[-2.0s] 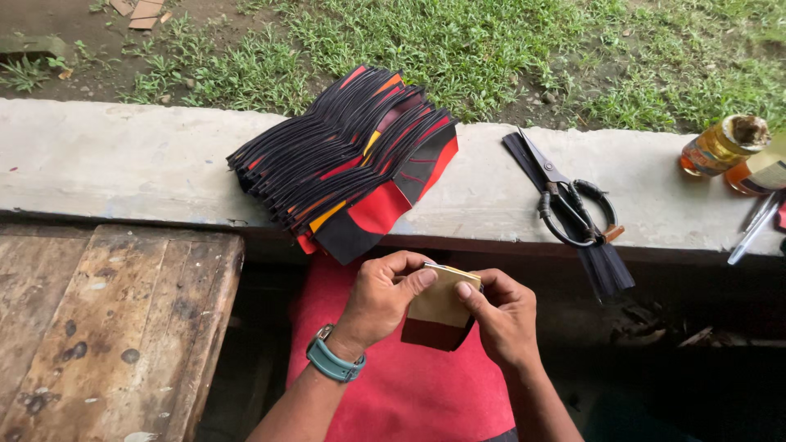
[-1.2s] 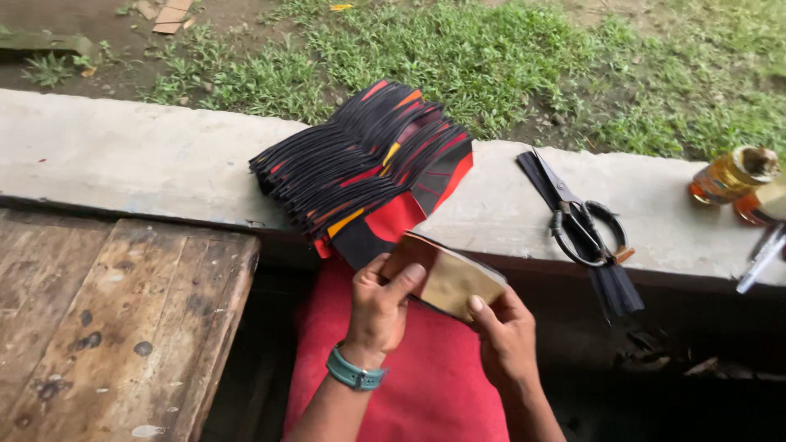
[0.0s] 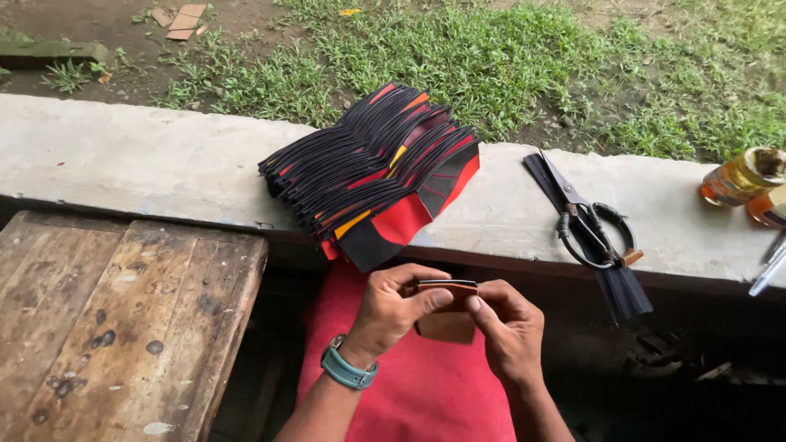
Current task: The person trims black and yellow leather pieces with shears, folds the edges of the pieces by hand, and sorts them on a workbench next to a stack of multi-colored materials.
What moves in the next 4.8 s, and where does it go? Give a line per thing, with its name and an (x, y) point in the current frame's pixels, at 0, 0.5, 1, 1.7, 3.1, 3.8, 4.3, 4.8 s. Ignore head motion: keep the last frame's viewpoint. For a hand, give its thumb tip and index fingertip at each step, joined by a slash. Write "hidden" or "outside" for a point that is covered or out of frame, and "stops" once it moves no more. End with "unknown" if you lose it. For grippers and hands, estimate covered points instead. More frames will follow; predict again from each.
tan, brown, black and yellow leather piece: (446, 309) (450, 313) (419, 277) (367, 239) (373, 252) stops
black-handled shears: (585, 217) (585, 217) (585, 217) (583, 212) (470, 321) (467, 327) (469, 331) (466, 322)
left hand: (445, 294)/(448, 285) (461, 326)/(459, 289) (435, 297)/(432, 274) (395, 260)/(380, 235) (406, 281)/(395, 252) stops
right hand: (473, 302)/(470, 296) (478, 282)/(471, 281) (457, 314)/(466, 283) (595, 247)/(611, 218) (449, 342)/(485, 317) (450, 344)/(477, 322) (464, 348)/(484, 341) (461, 345)/(484, 319)

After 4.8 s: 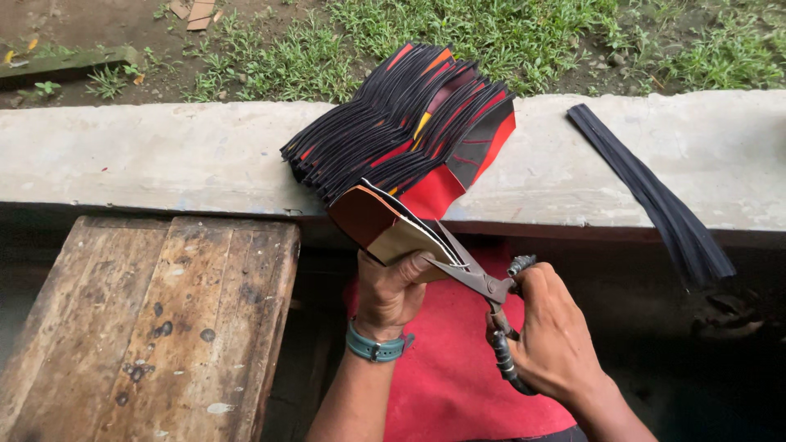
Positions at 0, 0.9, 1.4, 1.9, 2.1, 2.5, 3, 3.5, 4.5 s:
tan, brown, black and yellow leather piece: (388, 230) (384, 230) (381, 231) (401, 245) (401, 243) (405, 245) (410, 249) (421, 250) (456, 281)
black-handled shears: (495, 290) (495, 298) (494, 301) (489, 293) (490, 294) (492, 294) (490, 295) (504, 290) (538, 267)
left hand: (428, 257)/(415, 226) (425, 255)/(413, 225) (421, 257)/(405, 226) (438, 273)/(427, 240) (437, 273)/(426, 241) (439, 272)/(429, 240) (443, 280)/(434, 246) (450, 274)/(440, 244) (455, 264)/(458, 260)
right hand: (496, 314)/(519, 285) (493, 317)/(517, 296) (496, 316)/(518, 311) (492, 314)/(513, 294) (491, 316)/(515, 303) (494, 310)/(516, 300) (488, 314)/(511, 296) (504, 292)/(523, 298) (502, 297)/(517, 288)

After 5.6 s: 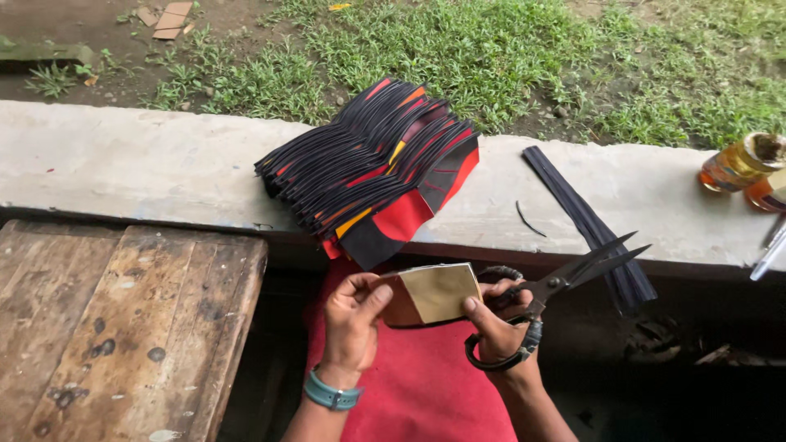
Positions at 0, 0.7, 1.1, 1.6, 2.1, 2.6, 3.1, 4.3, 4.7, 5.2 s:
tan, brown, black and yellow leather piece: (425, 295) (441, 298) (445, 288) (185, 155) (173, 184) (145, 187) stops
black-handled shears: (544, 289) (552, 282) (552, 285) (587, 262) (624, 237) (668, 208) stops
red and black leather piece: (418, 204) (418, 204) (418, 204) (418, 204) (418, 204) (418, 204) (434, 173) (454, 170) (512, 286) (466, 271)
left hand: (384, 290)/(379, 279) (404, 303)/(400, 289) (428, 322)/(428, 305) (166, 199)/(156, 193) (146, 205)/(145, 196) (274, 247)/(277, 238) (433, 211)/(425, 194) (404, 193)/(398, 183) (450, 308)/(444, 284) (445, 298)/(430, 299)
right hand: (468, 302)/(489, 295) (491, 294)/(507, 283) (498, 293)/(512, 286) (481, 165)/(484, 159) (471, 187)/(466, 172) (452, 319)/(437, 299) (418, 376)/(403, 349) (412, 304)/(423, 286) (517, 292)/(487, 280) (496, 276)/(475, 263)

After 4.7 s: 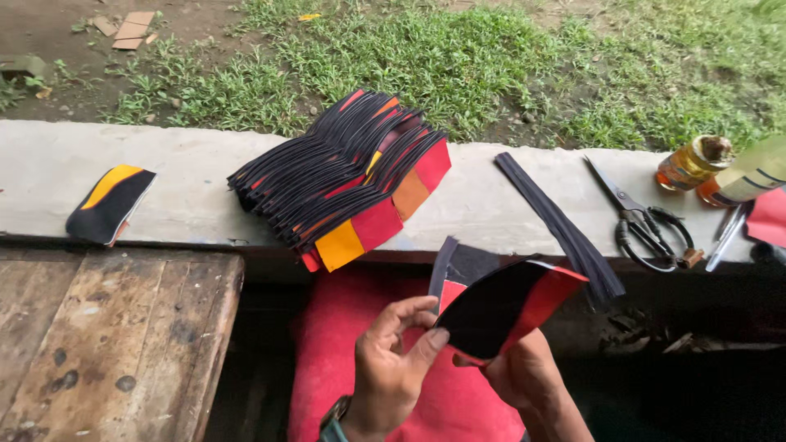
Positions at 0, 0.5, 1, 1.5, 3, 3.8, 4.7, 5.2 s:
red and black leather piece: (501, 304) (453, 291) (439, 275) (438, 276) (442, 308) (444, 297) (441, 298) (441, 320)
left hand: (442, 329)/(436, 304) (435, 317)/(420, 317) (428, 299)/(422, 295) (426, 302)/(415, 271) (431, 284)/(436, 280) (446, 327)/(437, 287) (441, 335)/(439, 290) (430, 283)/(434, 278)
right hand: (505, 310)/(474, 297) (484, 295)/(462, 280) (471, 297)/(457, 271) (464, 303)/(457, 266) (444, 324)/(450, 293) (457, 273)/(449, 267) (455, 289)/(452, 278) (455, 302)/(449, 287)

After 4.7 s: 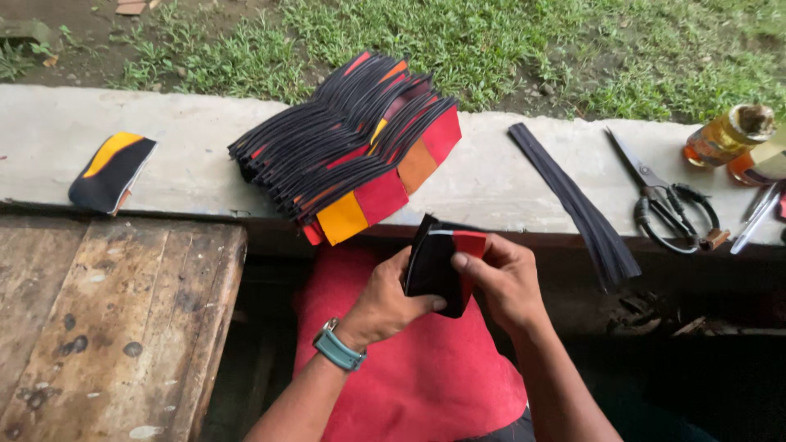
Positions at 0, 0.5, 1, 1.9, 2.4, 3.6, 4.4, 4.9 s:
red and black leather piece: (445, 266) (445, 288) (444, 294) (442, 276) (442, 261) (415, 263) (418, 243) (432, 267)
left hand: (446, 304)/(444, 259) (433, 252)/(438, 247) (434, 260)/(435, 253) (443, 283)/(442, 262) (422, 284)/(434, 274) (414, 262)/(416, 235) (429, 277)/(431, 240) (438, 303)/(439, 259)
right hand: (460, 258)/(457, 247) (460, 271)/(453, 257) (461, 267)/(456, 264) (462, 259)/(457, 256) (463, 265)/(453, 263) (432, 296)/(435, 267) (494, 256)/(448, 243) (450, 269)/(447, 262)

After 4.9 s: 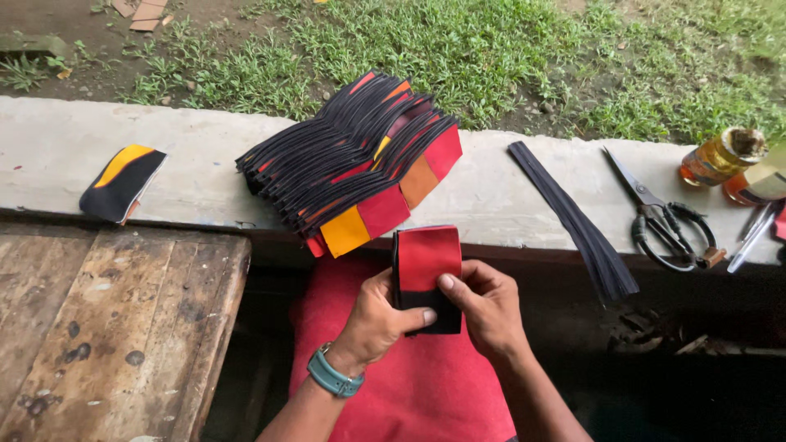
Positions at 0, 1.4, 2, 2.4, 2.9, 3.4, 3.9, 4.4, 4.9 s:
red and black leather piece: (427, 279) (443, 265) (438, 263) (434, 266) (415, 282) (394, 261) (400, 277) (394, 270) (387, 260)
left hand: (432, 314)/(434, 271) (434, 293)/(442, 277) (417, 259)/(439, 274) (424, 261)/(437, 268) (414, 263)/(413, 251) (404, 267)/(394, 240) (391, 252)/(383, 242) (389, 264)/(383, 241) (384, 253)/(378, 232)
right hand: (445, 281)/(442, 275) (462, 260)/(459, 261) (454, 287)/(453, 270) (450, 294)/(449, 276) (434, 309)/(434, 292) (438, 305)/(436, 275) (437, 302)/(434, 296) (436, 295)/(436, 291) (479, 269)/(433, 283)

